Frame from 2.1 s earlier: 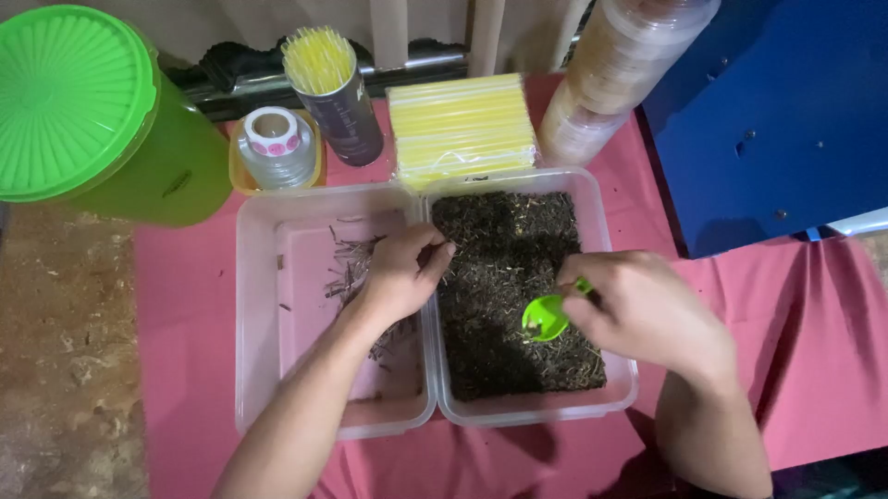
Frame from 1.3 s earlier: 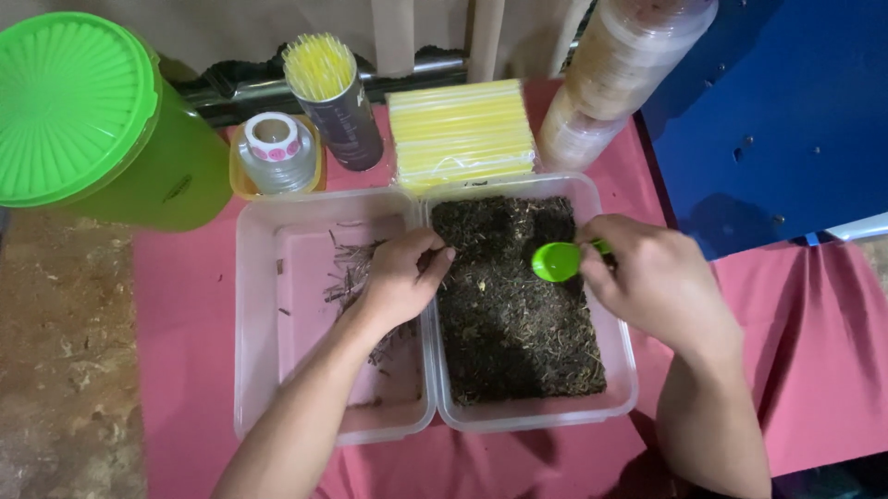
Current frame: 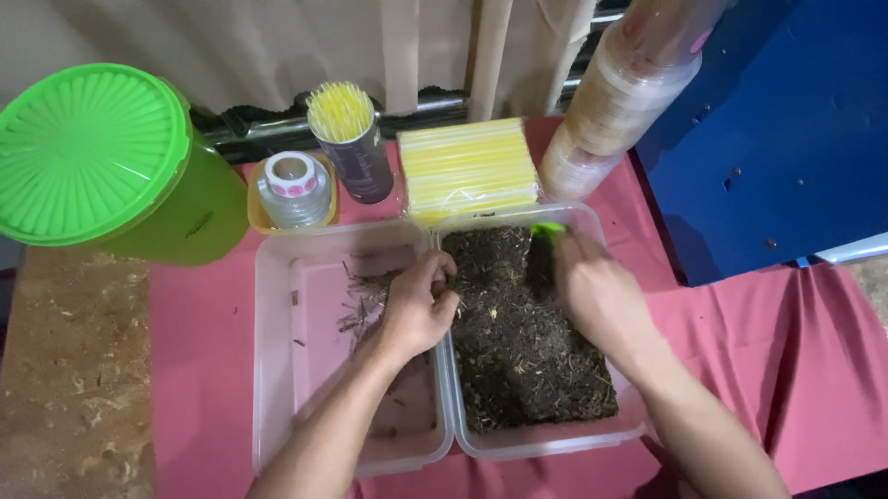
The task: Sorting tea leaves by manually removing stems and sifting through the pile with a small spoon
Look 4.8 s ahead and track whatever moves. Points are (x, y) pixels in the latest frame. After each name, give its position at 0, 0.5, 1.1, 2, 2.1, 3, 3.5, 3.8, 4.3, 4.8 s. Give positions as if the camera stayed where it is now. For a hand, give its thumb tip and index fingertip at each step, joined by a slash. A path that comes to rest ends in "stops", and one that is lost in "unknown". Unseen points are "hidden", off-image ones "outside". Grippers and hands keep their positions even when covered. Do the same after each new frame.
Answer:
small green plastic spoon: (549, 230) (517, 260) (527, 283) (543, 308) (525, 322) (513, 309) (546, 298) (552, 299) (525, 305) (521, 305)
left hand: (449, 295)/(451, 273) (452, 294)/(452, 269) (448, 288)/(459, 264) (473, 286)/(484, 284) (466, 283)/(477, 280) (464, 282)/(474, 275) (469, 292)/(480, 280) (469, 292)/(478, 286) (466, 286)/(479, 281) (482, 339)/(480, 327)
right hand: (561, 270)/(557, 246) (521, 264)/(504, 258) (552, 295)/(524, 287) (574, 310)/(556, 305) (553, 314)/(534, 314) (535, 299)/(521, 299) (565, 284)/(558, 282) (575, 283)/(571, 285) (561, 293)/(542, 294) (535, 292)/(532, 290)

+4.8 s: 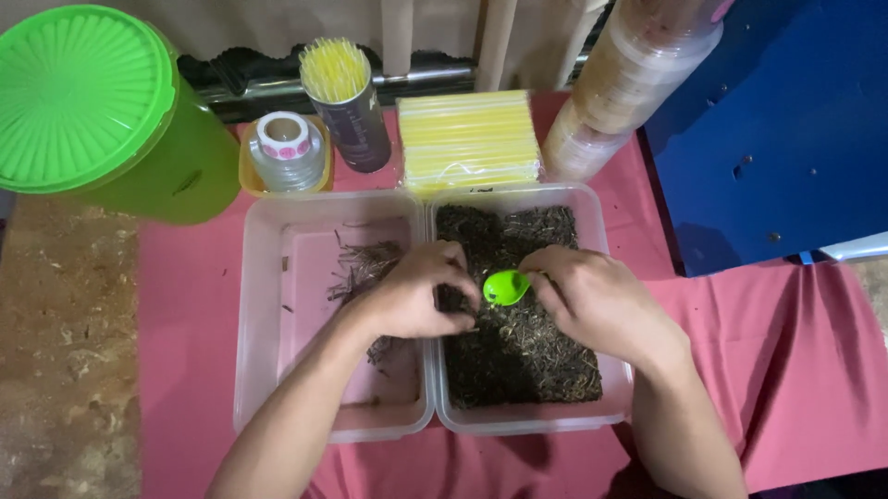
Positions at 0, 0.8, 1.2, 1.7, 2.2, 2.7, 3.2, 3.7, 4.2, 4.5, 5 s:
small green plastic spoon: (512, 286) (524, 263) (529, 240) (526, 265) (545, 237) (531, 238) (513, 229) (463, 212) (484, 223) (506, 236) (525, 265)
left hand: (471, 318)/(470, 306) (469, 291)/(468, 293) (459, 259)/(450, 280) (403, 288)/(397, 299) (408, 291)/(408, 309) (443, 231)/(453, 245) (441, 263)/(441, 243) (438, 266)/(442, 240) (439, 264)/(443, 239) (436, 263)/(442, 239) (444, 238)/(440, 231)
right hand: (527, 273)/(524, 271) (545, 263)/(534, 259) (558, 252)/(543, 245) (538, 262)/(533, 256) (555, 229)/(544, 221) (545, 234)/(533, 227) (536, 236)/(522, 223) (488, 249)/(477, 233) (501, 232)/(487, 224) (509, 236)/(493, 237) (543, 266)/(526, 261)

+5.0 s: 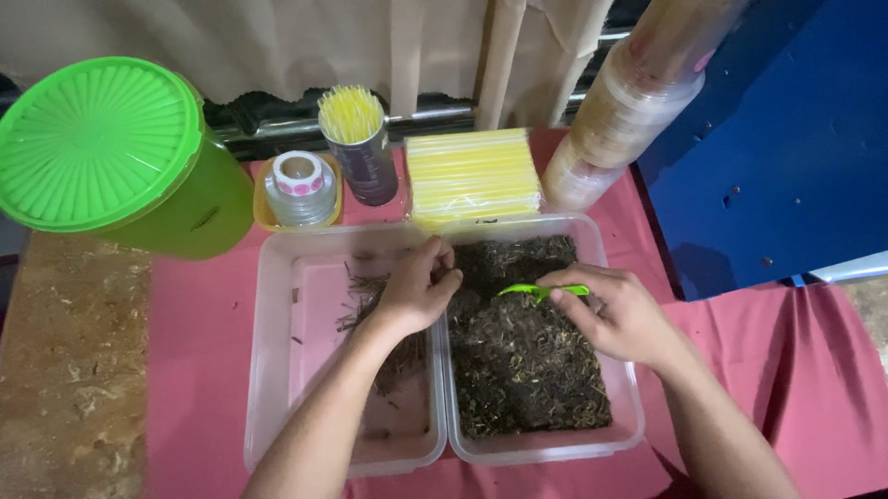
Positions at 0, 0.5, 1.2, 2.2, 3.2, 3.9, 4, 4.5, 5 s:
small green plastic spoon: (534, 291) (538, 298) (573, 313) (561, 309) (561, 297) (534, 310) (529, 305) (530, 300) (537, 296)
left hand: (452, 267)/(449, 260) (459, 262)/(453, 262) (463, 272)/(462, 271) (456, 273)/(463, 271) (459, 278)/(461, 273) (460, 277)/(464, 274) (460, 279)/(461, 272) (464, 276)/(470, 281) (471, 296)/(472, 294)
right hand: (552, 292)/(536, 288) (558, 296)/(543, 294) (583, 296)/(598, 302) (573, 292)/(575, 292) (574, 287)/(582, 287) (542, 295)/(540, 288) (541, 288)/(536, 279) (546, 289)/(540, 284) (556, 287)/(552, 283)

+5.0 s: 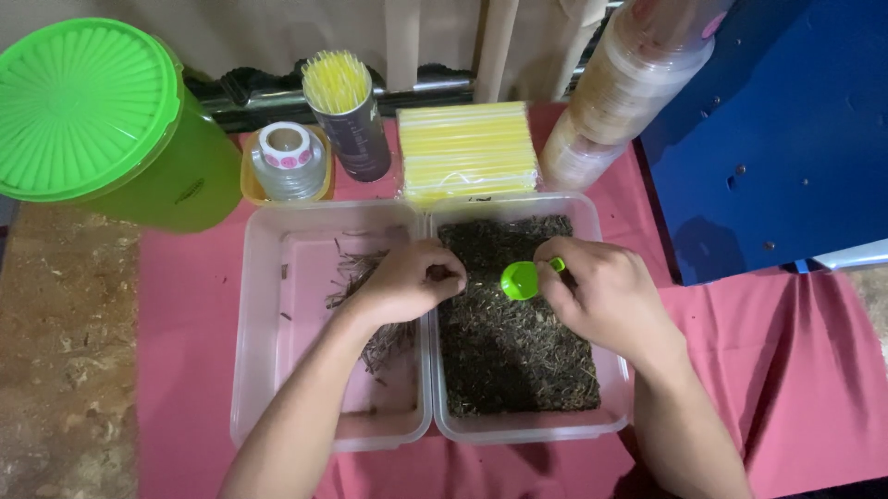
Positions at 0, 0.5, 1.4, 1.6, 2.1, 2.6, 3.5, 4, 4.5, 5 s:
small green plastic spoon: (527, 277) (526, 276) (534, 268) (531, 271) (535, 273) (533, 274) (505, 292) (506, 310) (501, 310) (505, 295)
left hand: (462, 276)/(463, 274) (466, 289)/(473, 278) (474, 307)/(474, 300) (475, 304)/(474, 301) (472, 283)/(483, 275) (443, 295)/(451, 283) (459, 254)/(464, 255) (464, 297)/(465, 268) (462, 318)/(467, 280) (473, 310)/(465, 287)
right hand: (547, 268)/(543, 265) (545, 262)/(543, 261) (554, 260)/(546, 254) (549, 264)/(540, 256) (552, 267)/(546, 257) (553, 275)/(547, 264) (518, 279)/(517, 285) (515, 291)/(522, 301) (511, 285)/(509, 289) (519, 271)/(513, 272)

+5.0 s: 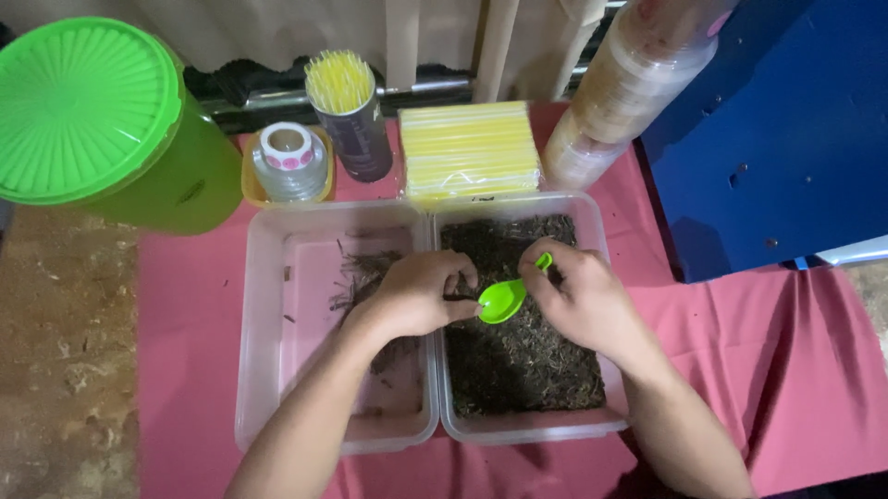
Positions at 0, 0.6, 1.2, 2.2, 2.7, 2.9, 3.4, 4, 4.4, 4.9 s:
small green plastic spoon: (511, 294) (508, 279) (502, 292) (516, 273) (504, 277) (463, 284) (440, 293) (520, 307) (533, 272) (516, 320)
left hand: (478, 310)/(469, 286) (475, 288)/(462, 301) (464, 292)/(450, 303) (468, 275)/(472, 278) (420, 290)/(414, 291) (405, 292)/(400, 302) (403, 307)/(398, 317) (470, 263)/(472, 262) (460, 273)/(459, 261) (455, 269)/(458, 264)
right hand: (525, 270)/(519, 271) (526, 261)/(517, 259) (520, 271)/(511, 274) (541, 249)/(530, 250) (534, 256)/(522, 262) (485, 270)/(477, 267) (459, 292)/(448, 282) (531, 289)/(530, 295) (554, 262)/(548, 258) (520, 299)/(515, 303)

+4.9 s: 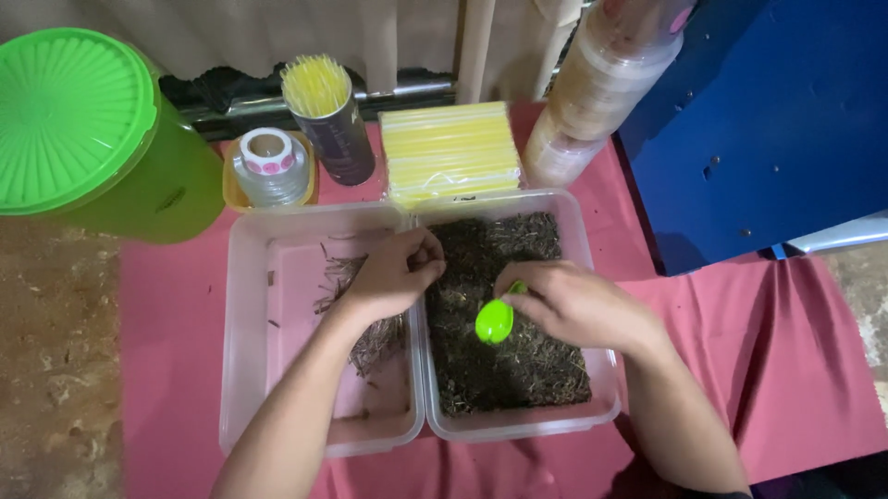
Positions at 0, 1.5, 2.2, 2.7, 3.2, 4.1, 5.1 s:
small green plastic spoon: (498, 315) (543, 294) (524, 281) (530, 282) (544, 263) (539, 247) (528, 270)
left hand: (438, 267)/(442, 262) (439, 263)/(441, 260) (441, 261)/(442, 264) (440, 259)/(441, 260) (439, 257)/(444, 258) (445, 270)/(451, 267) (466, 283)/(467, 280)
right hand: (501, 294)/(497, 297) (548, 270)/(548, 267) (538, 266)/(531, 261) (534, 272)/(528, 269) (546, 270)/(540, 262) (553, 246)/(551, 244) (543, 262)/(540, 255)

